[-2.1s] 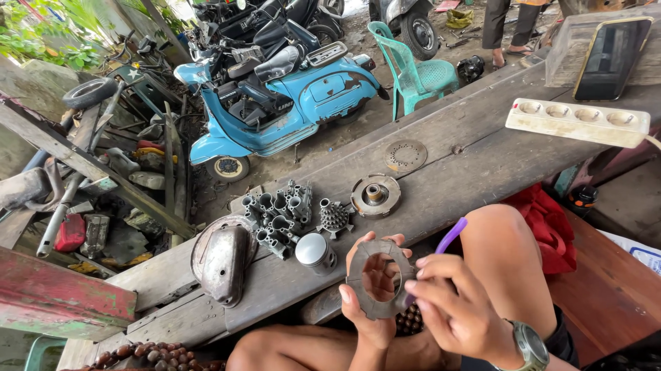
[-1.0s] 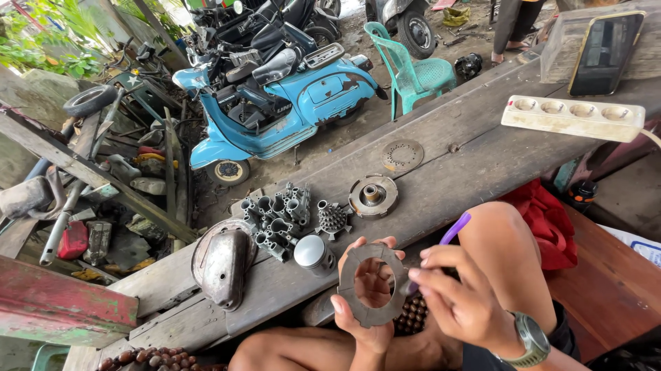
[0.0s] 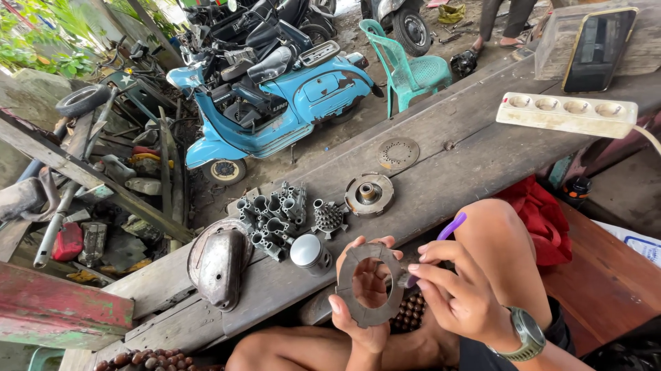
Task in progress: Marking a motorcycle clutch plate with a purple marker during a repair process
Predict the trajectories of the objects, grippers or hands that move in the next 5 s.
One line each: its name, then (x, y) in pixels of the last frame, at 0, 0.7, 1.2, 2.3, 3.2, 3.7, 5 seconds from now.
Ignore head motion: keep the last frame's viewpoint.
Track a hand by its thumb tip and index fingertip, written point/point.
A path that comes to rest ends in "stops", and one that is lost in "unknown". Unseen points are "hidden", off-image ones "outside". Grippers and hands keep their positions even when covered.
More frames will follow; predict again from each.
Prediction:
ring-shaped metal clutch plate: (371, 284) (373, 285) (373, 286) (377, 285) (376, 290) (374, 291) (389, 290)
purple marker-like tool: (437, 244) (435, 247) (437, 246) (432, 251) (424, 261) (427, 271) (438, 265)
left hand: (331, 297)/(362, 237) (333, 299)/(364, 239) (335, 301)/(364, 240) (344, 299)/(366, 237) (349, 314)/(361, 243) (342, 310)/(361, 242) (365, 308)/(387, 246)
right hand: (421, 281)/(414, 268) (418, 290)/(410, 278) (419, 287)/(410, 278) (418, 295)/(408, 287) (414, 294)/(409, 282) (414, 303)/(409, 290) (423, 295)/(410, 285)

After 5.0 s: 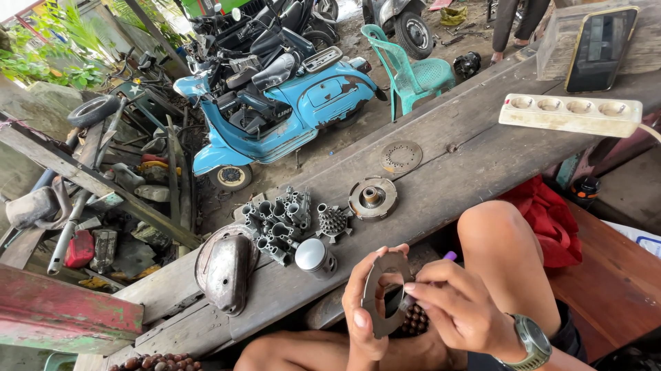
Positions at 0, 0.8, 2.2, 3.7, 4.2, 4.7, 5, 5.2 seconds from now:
ring-shaped metal clutch plate: (387, 294) (409, 295) (420, 283) (370, 280) stops
purple marker-like tool: (437, 268) (435, 262) hidden (432, 294) (417, 280) (421, 291) (419, 282) (440, 300)
left hand: (364, 312)/(386, 250) (387, 313)/(411, 253) (426, 310)/(414, 245) (377, 332)/(333, 248) (401, 342)/(343, 258) (418, 336)/(345, 249) (404, 345)/(340, 243) (402, 345)/(345, 244)
right hand: (422, 298)/(409, 288) (435, 269)/(436, 252) (427, 296)/(429, 281) (419, 314)/(406, 300) (423, 287)/(417, 271) (416, 298)/(416, 280) (418, 296)/(412, 277) (416, 315)/(409, 299)

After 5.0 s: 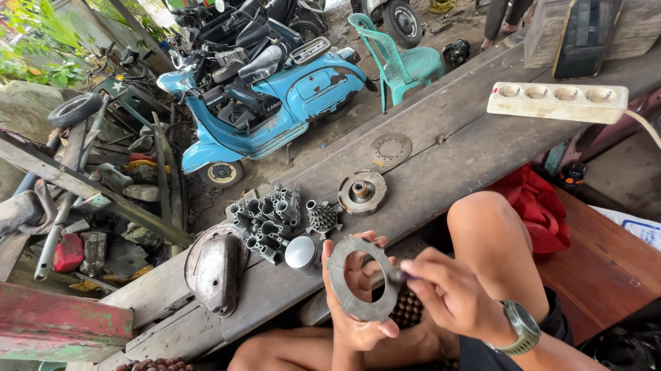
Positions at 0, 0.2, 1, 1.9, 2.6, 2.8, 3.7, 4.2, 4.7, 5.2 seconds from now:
ring-shaped metal clutch plate: (362, 278) (365, 277) (364, 283) (368, 279) (368, 282) (367, 282) (367, 284) (363, 286) (369, 288) (368, 299)
purple marker-like tool: (411, 275) (432, 292) (417, 280) (435, 283) (432, 280) (432, 287) (417, 288) (403, 283) hidden hidden
left hand: (396, 338)/(331, 238) (394, 339)/(336, 239) (375, 339)/(337, 235) (382, 344)/(329, 233) (381, 345)/(332, 235) (381, 339)/(339, 239) (367, 329)/(342, 235) (357, 331)/(346, 243) (363, 325)/(358, 243) (361, 329)/(361, 253)
right hand: (410, 289)/(404, 270) (409, 308)/(401, 292) (416, 287)/(410, 269) (414, 297)/(409, 281) (412, 297)/(401, 278) (408, 307)/(396, 290) (404, 310)/(391, 295) (407, 289)/(393, 274) (402, 319)/(389, 307) (394, 320)/(387, 305)

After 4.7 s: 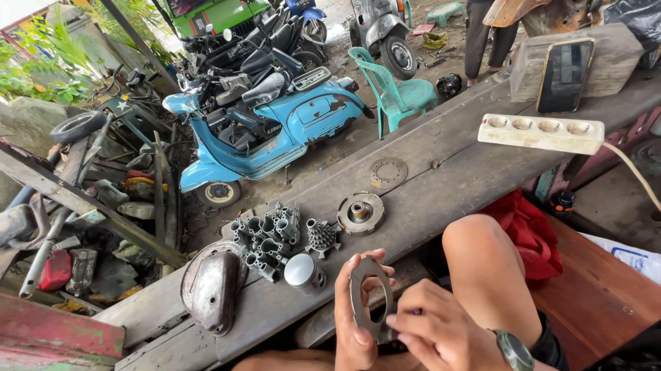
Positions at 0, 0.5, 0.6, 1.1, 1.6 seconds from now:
left hand: (367, 336)/(360, 256) (364, 341)/(363, 267) (360, 332)/(364, 262) (350, 328)/(357, 258) (352, 325)/(356, 256)
right hand: (403, 333)/(390, 320) (394, 336)/(388, 319) (394, 348)/(390, 334) (397, 323)/(390, 306) (409, 324)/(402, 308)

